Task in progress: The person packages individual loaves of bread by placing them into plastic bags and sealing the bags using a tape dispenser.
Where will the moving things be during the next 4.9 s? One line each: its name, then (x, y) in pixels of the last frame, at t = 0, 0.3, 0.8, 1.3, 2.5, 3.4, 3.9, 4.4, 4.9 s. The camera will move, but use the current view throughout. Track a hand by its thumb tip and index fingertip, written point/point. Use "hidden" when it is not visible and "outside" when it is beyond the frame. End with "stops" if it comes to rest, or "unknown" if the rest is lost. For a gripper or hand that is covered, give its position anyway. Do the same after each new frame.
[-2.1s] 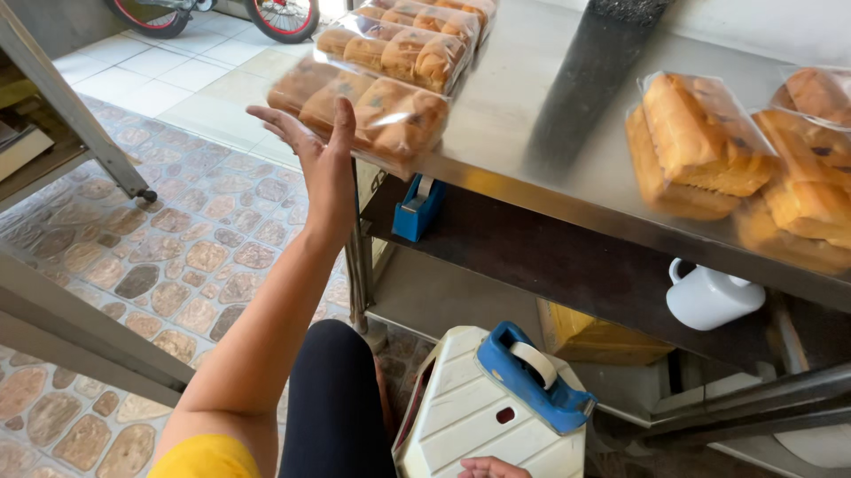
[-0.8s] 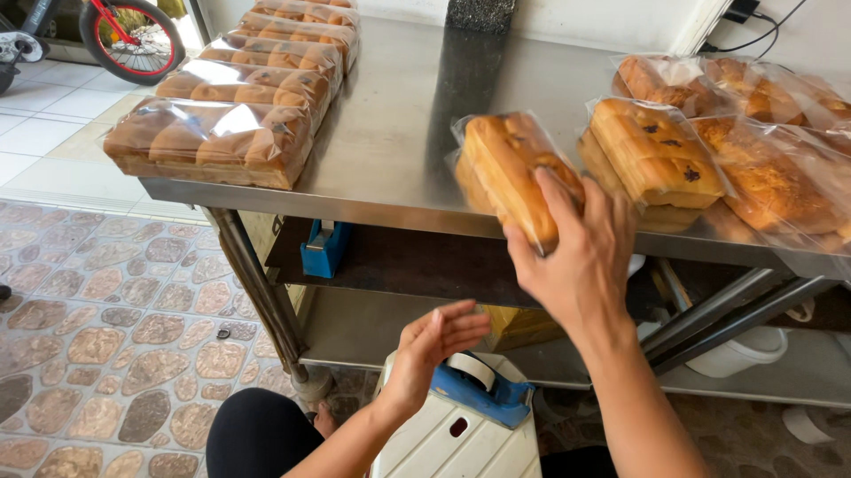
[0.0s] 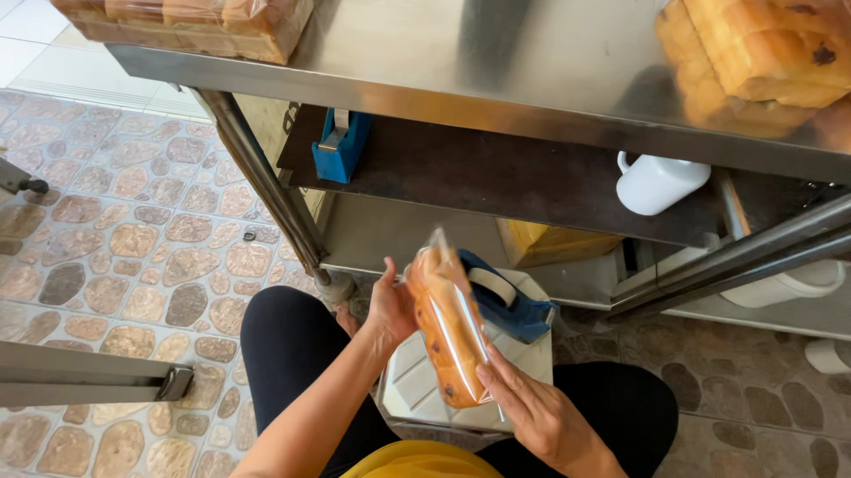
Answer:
bagged golden loaf with raisins: (448, 323) (436, 350) (457, 366) (514, 381) (470, 372) (423, 364) (447, 397) (469, 382) (431, 337)
left hand: (400, 263)/(429, 270) (400, 292)/(415, 279) (410, 262)/(442, 250) (453, 389)/(442, 379) (416, 332)/(416, 313) (364, 308)/(382, 294) (408, 288)/(439, 279) (420, 369)/(422, 376) (389, 301)/(453, 293)
right hand: (515, 396)/(483, 369) (490, 420)/(465, 399) (507, 333)/(490, 326) (565, 310)/(557, 305) (547, 408)/(544, 398) (490, 420)/(475, 399) (476, 342)/(454, 334) (516, 327)/(505, 318) (533, 408)/(514, 364)

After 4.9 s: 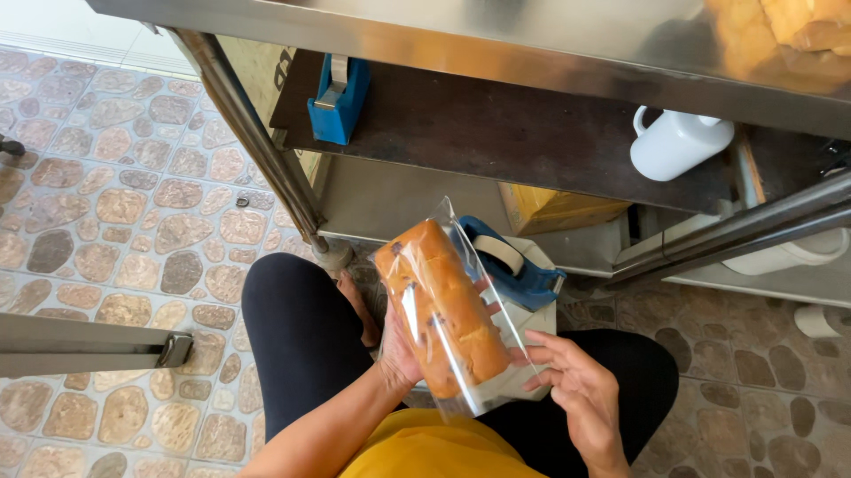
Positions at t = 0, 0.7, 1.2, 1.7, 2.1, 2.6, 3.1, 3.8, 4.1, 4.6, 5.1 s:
bagged golden loaf with raisins: (443, 309) (450, 319) (477, 333) (478, 335) (475, 338) (484, 338) (488, 343) stops
left hand: (398, 272)/(464, 264) (382, 265)/(420, 249) (411, 317)/(416, 303) (417, 320)/(421, 303) (424, 302)/(421, 293) (491, 326)/(486, 317) (494, 327)/(489, 321) (490, 328)/(487, 323) (492, 325)/(487, 320) (491, 330)/(488, 324) (475, 327)/(478, 318)
right hand: (550, 382)/(530, 337) (536, 338)/(532, 339) (544, 341)/(539, 340) (542, 343)/(539, 343) (534, 348)/(533, 332) (533, 346)/(535, 336) (547, 278)/(546, 263) (568, 300)/(575, 304) (587, 275)/(601, 279) (517, 343)/(525, 333) (543, 304)/(551, 306)

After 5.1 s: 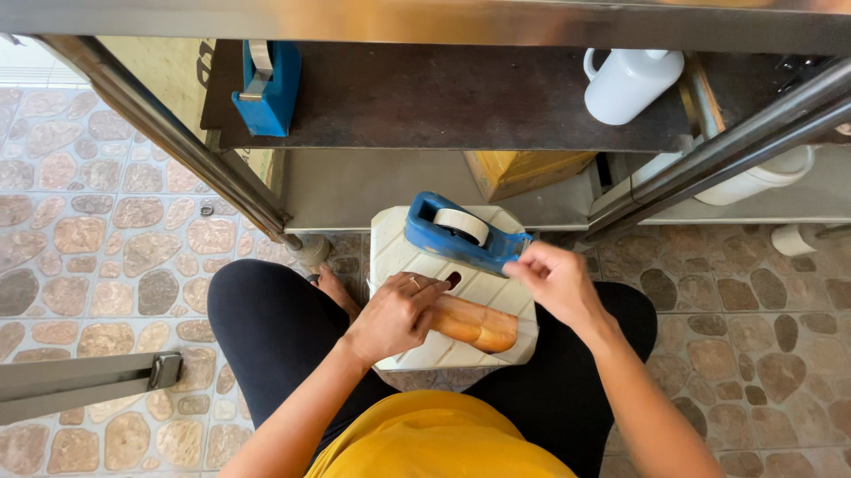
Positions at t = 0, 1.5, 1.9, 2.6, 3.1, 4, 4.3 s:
bagged golden loaf with raisins: (457, 320) (448, 318) (449, 317) (450, 317) (450, 326) (458, 271) (453, 265)
left hand: (442, 305)/(444, 296) (410, 283)/(408, 287) (408, 280)/(408, 288) (391, 289)/(381, 261) (381, 266)/(376, 236) (431, 307)/(416, 262) (430, 278)/(421, 256)
right hand: (511, 270)/(519, 271) (433, 293)/(445, 280) (432, 289)/(431, 281) (532, 324)/(502, 300) (517, 337)/(492, 324) (511, 244)/(507, 265) (491, 283)/(505, 253)

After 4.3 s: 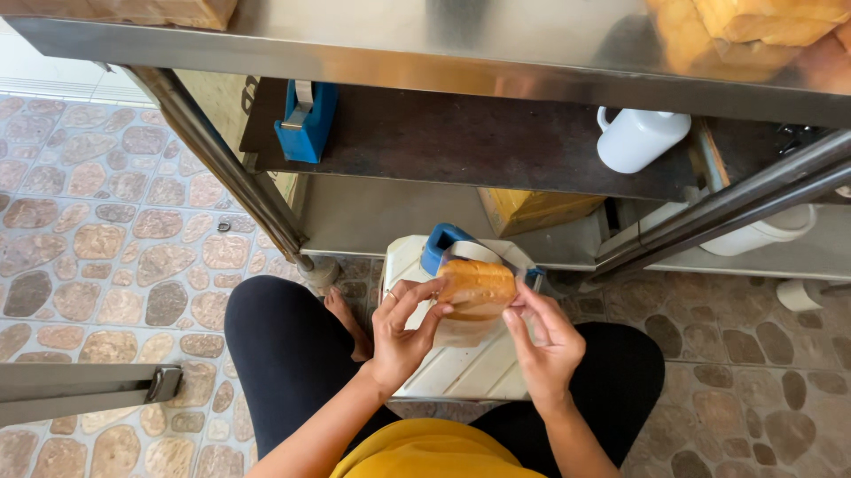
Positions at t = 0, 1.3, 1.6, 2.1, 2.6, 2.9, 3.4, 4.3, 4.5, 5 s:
bagged golden loaf with raisins: (473, 292) (478, 321) (480, 329) (476, 326) (473, 324) (462, 322) (467, 327) (481, 322) (476, 325) (485, 359)
left hand: (450, 303)/(445, 282) (464, 339)/(501, 331) (463, 344)/(497, 336) (462, 343)/(492, 335) (467, 345)/(490, 335) (468, 346)/(480, 344) (473, 351)/(489, 344) (468, 348)/(460, 345) (461, 334)/(447, 308) (470, 345)/(491, 345)
right hand: (507, 312)/(522, 284) (528, 363)/(525, 340) (517, 272)/(525, 273) (551, 300)/(552, 304) (552, 285)/(562, 297) (464, 317)/(496, 326) (488, 332)/(498, 329) (505, 340)/(505, 336) (498, 327)/(506, 305) (493, 345)/(494, 340)

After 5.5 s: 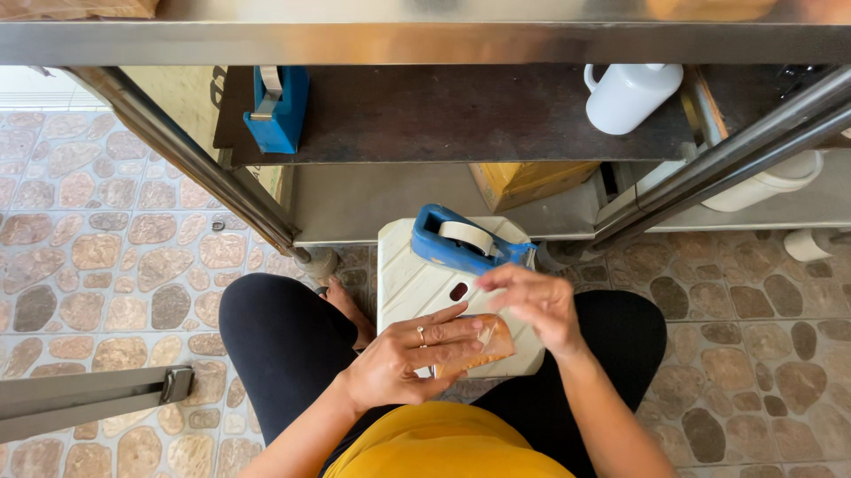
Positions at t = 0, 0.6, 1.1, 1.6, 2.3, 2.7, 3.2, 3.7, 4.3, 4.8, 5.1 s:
bagged golden loaf with raisins: (471, 344) (466, 339) (466, 340) (466, 351) (459, 333) (396, 298) (418, 282) (418, 284) (418, 282) (417, 285) (401, 294)
left hand: (465, 368)/(481, 344) (464, 361)/(483, 338) (460, 359)/(482, 316) (462, 364)/(482, 317) (439, 365)/(455, 367) (362, 290)/(325, 301) (473, 343)/(480, 299) (469, 340)/(484, 315) (467, 335)/(481, 315) (466, 353)/(480, 316) (446, 357)/(455, 336)
right hand: (505, 299)/(491, 301) (548, 262)/(553, 269) (558, 271)/(561, 263) (491, 349)/(505, 349) (488, 358)/(511, 327) (469, 316)/(457, 312) (489, 320)/(477, 323) (527, 255)/(536, 266) (548, 260)/(562, 262) (467, 342)/(482, 352) (455, 345)/(474, 326)

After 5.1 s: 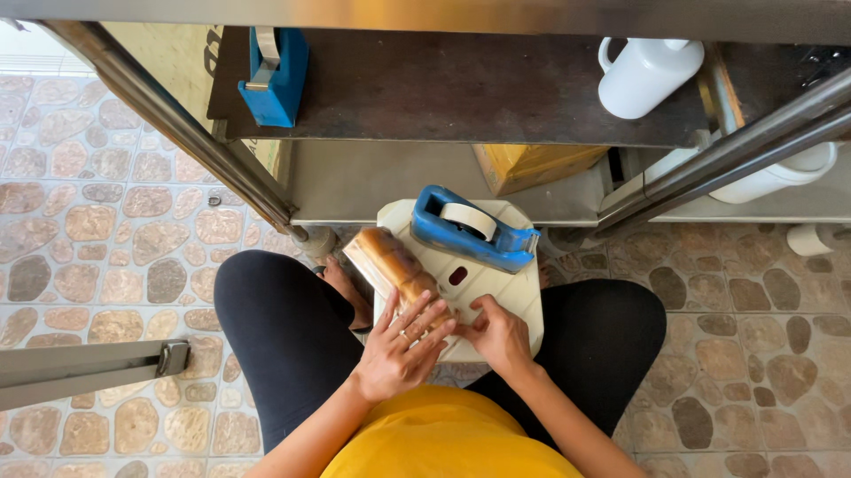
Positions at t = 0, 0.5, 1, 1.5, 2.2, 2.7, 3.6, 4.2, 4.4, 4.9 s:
bagged golden loaf with raisins: (399, 276) (382, 274) (402, 276) (410, 279) (408, 276) (402, 279) outside outside outside outside
bagged golden loaf with raisins: hidden hidden hidden hidden hidden hidden outside outside outside (558, 131)
left hand: (443, 341)/(453, 321) (430, 333)/(392, 295) (452, 334)/(476, 317) (439, 343)/(465, 330) (439, 339)/(464, 324) (395, 313)/(377, 266) outside outside outside (392, 221)/(411, 118)
right hand: (452, 329)/(472, 311) (434, 310)/(431, 309) (505, 240)/(509, 233) (545, 263)/(544, 260) (457, 339)/(467, 342) (463, 320)/(473, 304) outside outside outside (513, 250)/(588, 127)

